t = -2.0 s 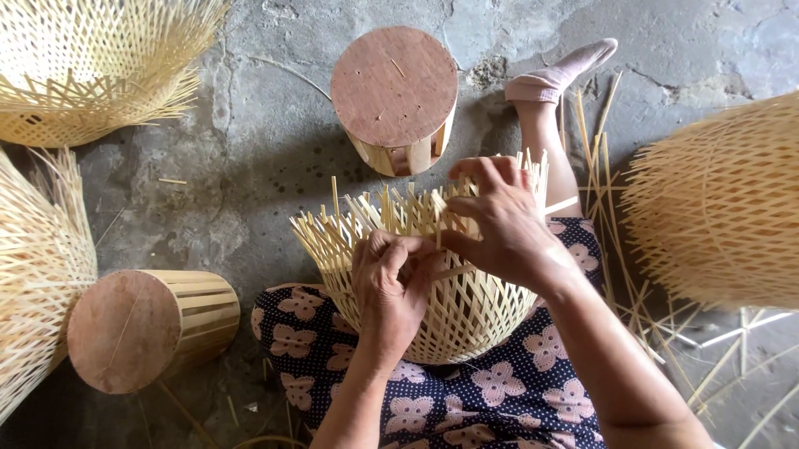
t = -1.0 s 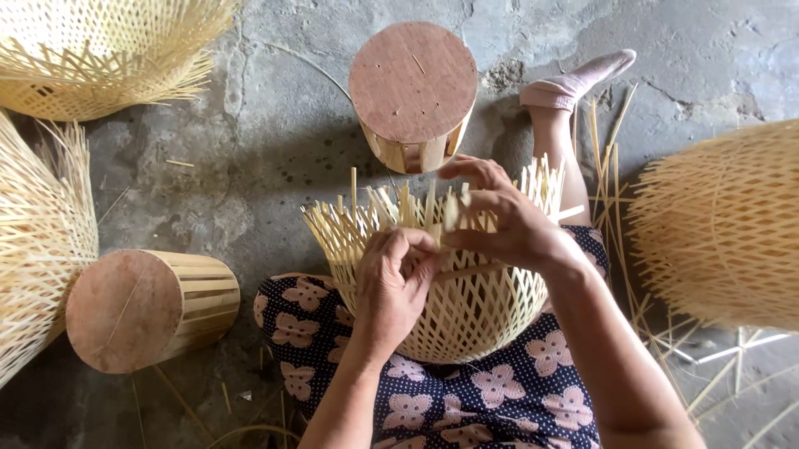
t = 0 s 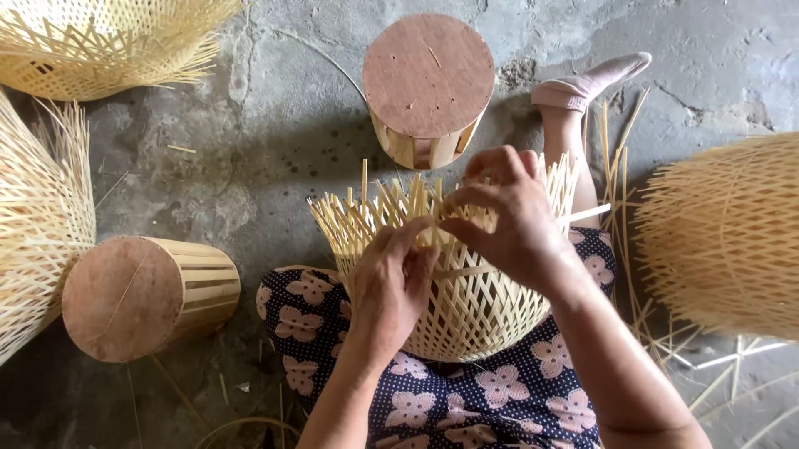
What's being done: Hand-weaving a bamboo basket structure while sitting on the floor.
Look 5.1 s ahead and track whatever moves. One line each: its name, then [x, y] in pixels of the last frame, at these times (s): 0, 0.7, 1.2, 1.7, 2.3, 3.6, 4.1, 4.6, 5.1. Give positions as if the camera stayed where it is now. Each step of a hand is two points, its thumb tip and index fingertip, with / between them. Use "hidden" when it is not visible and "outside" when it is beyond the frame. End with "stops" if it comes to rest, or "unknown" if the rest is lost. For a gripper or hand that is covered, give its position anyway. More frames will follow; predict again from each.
partly woven bamboo basket: [447, 272] [443, 275] [439, 269] [433, 250] [448, 251] [452, 260] [463, 252] [461, 249] [465, 244]
left hand: [428, 243]/[419, 219] [432, 245]/[422, 233] [333, 268]/[329, 256] [333, 249]/[361, 240] [332, 259]/[328, 245] [465, 242]/[461, 232] [463, 237]/[461, 230] [459, 239]/[457, 223] [470, 243]/[460, 221]
right hand: [444, 230]/[449, 211] [448, 257]/[447, 235] [618, 204]/[633, 190] [585, 213]/[566, 197] [548, 232]/[559, 202] [465, 217]/[473, 196] [502, 259]/[506, 242] [529, 221]/[535, 218] [540, 232]/[541, 213]

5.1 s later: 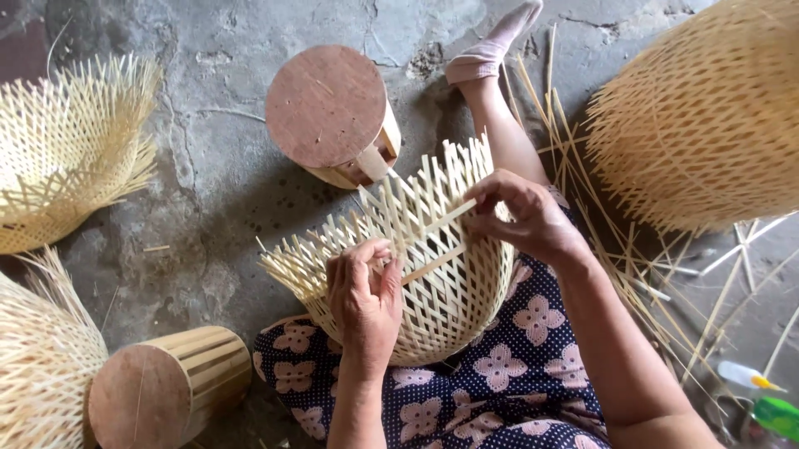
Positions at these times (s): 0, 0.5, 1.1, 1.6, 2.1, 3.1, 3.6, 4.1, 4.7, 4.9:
partly woven bamboo basket: [402, 262] [409, 260] [404, 262] [409, 261] [410, 261] [400, 268] [400, 274] [400, 280] stops
left hand: [405, 259]/[386, 244] [405, 259]/[384, 245] [405, 262]/[386, 248] [415, 262]/[399, 243] [419, 261]/[383, 236] [412, 252]/[398, 255] [406, 255]/[393, 255] [408, 255]/[376, 241] [398, 274]/[358, 254] [379, 299]/[345, 293]
right hand: [470, 223]/[466, 204] [432, 212]/[432, 182] [459, 213]/[462, 208] [459, 215]/[461, 211] [434, 219]/[427, 206] [417, 240]/[409, 220] [415, 257]/[416, 240] [405, 259]/[404, 240] [389, 258]/[390, 239] [396, 258]/[391, 231]

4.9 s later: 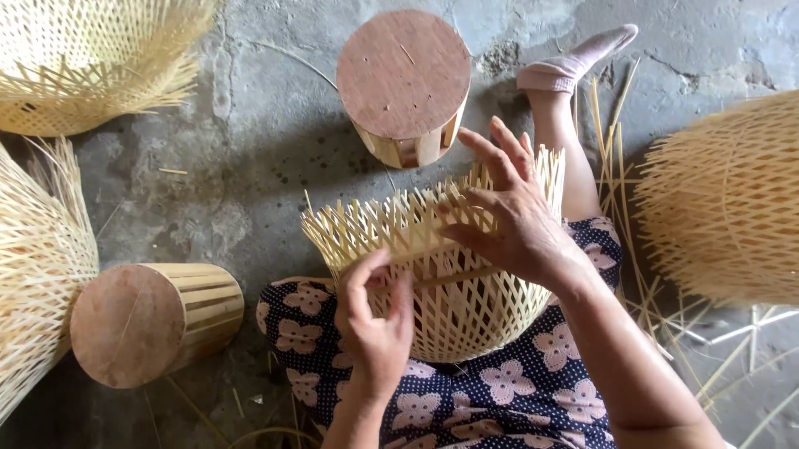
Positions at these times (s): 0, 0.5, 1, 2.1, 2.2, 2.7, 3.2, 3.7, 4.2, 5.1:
partly woven bamboo basket: [439, 264] [439, 263] [429, 256] [427, 249] [429, 252] [431, 260] [423, 255] [428, 254] [431, 258] [423, 261]
left hand: [412, 276]/[384, 259] [438, 272]/[419, 245] [301, 276]/[291, 257] [352, 244]/[375, 230] [338, 264]/[362, 249] [324, 283]/[356, 267] [412, 251]/[381, 227] [414, 250]/[404, 228] [422, 245]/[432, 223] [438, 246]/[425, 235]
right hand: [445, 239]/[444, 211] [438, 237]/[443, 220] [623, 154]/[609, 153] [533, 221]/[550, 188] [542, 215]/[552, 186] [536, 216]/[556, 179] [450, 219]/[456, 210] [464, 225]/[468, 217] [454, 216]/[454, 196] [433, 204]/[440, 156]

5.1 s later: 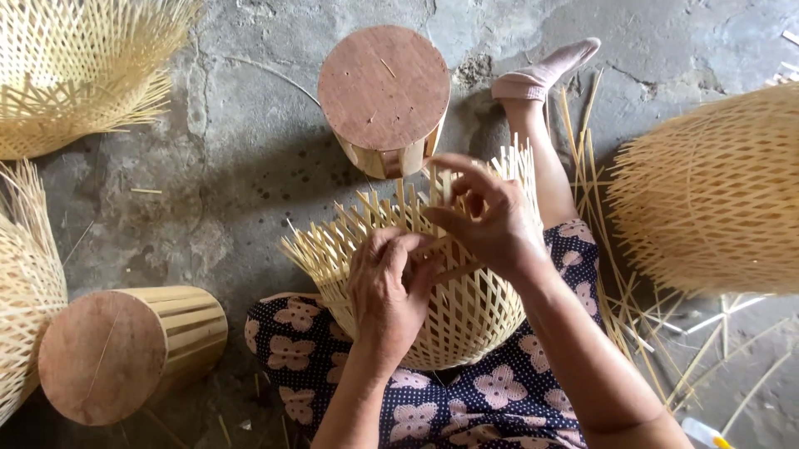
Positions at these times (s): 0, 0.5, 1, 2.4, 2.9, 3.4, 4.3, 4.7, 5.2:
partly woven bamboo basket: [422, 272] [423, 269] [425, 265] hidden hidden hidden [446, 264] [446, 264] [449, 274]
long thin bamboo strip: hidden hidden hidden hidden hidden [671, 72] [490, 279] [554, 265] [578, 212]
left hand: [436, 256]/[423, 246] [436, 255]/[418, 243] [440, 257]/[419, 223] unknown
right hand: [429, 214]/[434, 167] [455, 225]/[459, 222] [474, 208]/[474, 161] [567, 274]/[566, 273] [582, 261]/[581, 259] [620, 241]/[617, 236] [544, 272]/[550, 241] [514, 281]/[511, 245] [515, 244]/[519, 222]

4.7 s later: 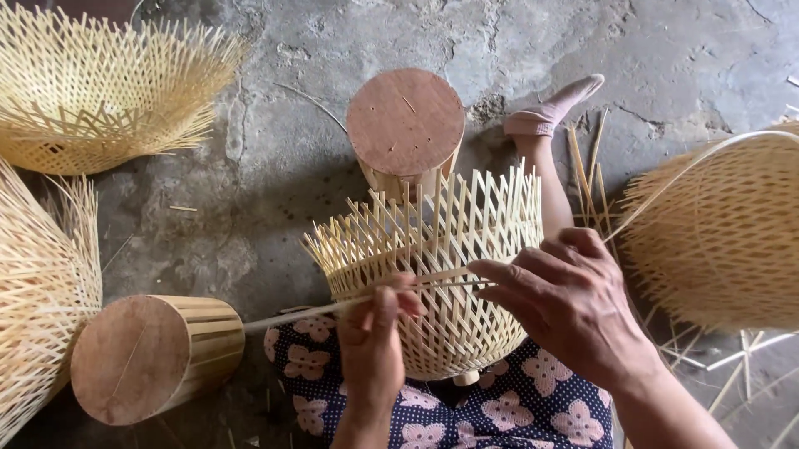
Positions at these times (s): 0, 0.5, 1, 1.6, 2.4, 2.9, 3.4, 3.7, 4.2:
long thin bamboo strip: [524, 277] [539, 228] [622, 195] [586, 213] [538, 235] [515, 212] [516, 222] [525, 217] [551, 192]
left hand: [383, 299]/[407, 291] [433, 252]/[406, 210] [442, 258]/[430, 241] [445, 259]/[442, 248] [427, 261]/[409, 236] [418, 261]/[414, 248] [418, 259]/[411, 251] [418, 260]/[409, 257] [414, 256]/[404, 254]
right hand: [488, 290]/[486, 258] [470, 246]/[474, 228] [610, 196]/[609, 199] [588, 215]/[589, 213] [517, 238]/[516, 233] [490, 221]/[497, 213] [500, 226]/[507, 226] [488, 231]/[492, 232] [498, 219]/[512, 204]

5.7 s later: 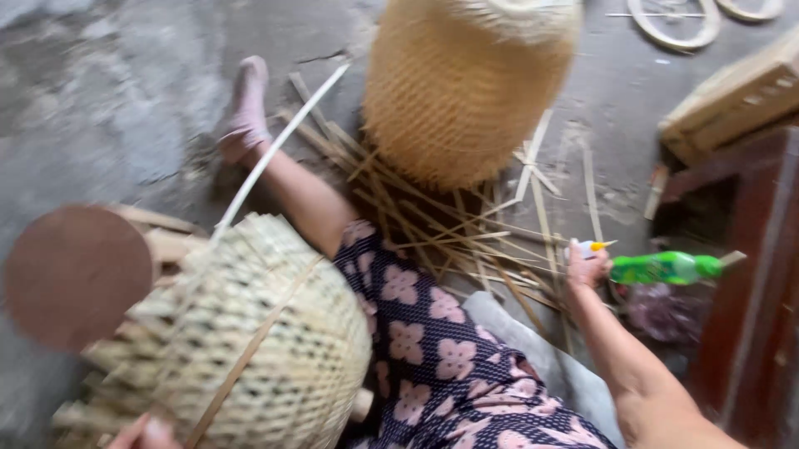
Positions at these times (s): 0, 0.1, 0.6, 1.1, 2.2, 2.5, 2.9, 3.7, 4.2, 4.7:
partly woven bamboo basket: [231, 343] [221, 356] outside outside outside outside outside outside outside [156, 346]
long thin bamboo strip: [227, 222] [204, 227] [85, 344] [99, 409] [107, 398] [104, 398] [108, 388] [101, 386] [144, 344] [133, 223]
small white glue bottle with yellow nozzle: [584, 251] [575, 214] [193, 394] outside outside outside outside outside [254, 313] [509, 180]
left hand: [154, 408]/[153, 404] [146, 409]/[146, 406] outside outside outside outside outside outside outside [65, 445]/outside
right hand: [571, 240]/[598, 242] [563, 210]/[582, 207] [222, 383]/[180, 341] outside outside outside outside outside [252, 337]/[246, 282] [494, 189]/[509, 171]

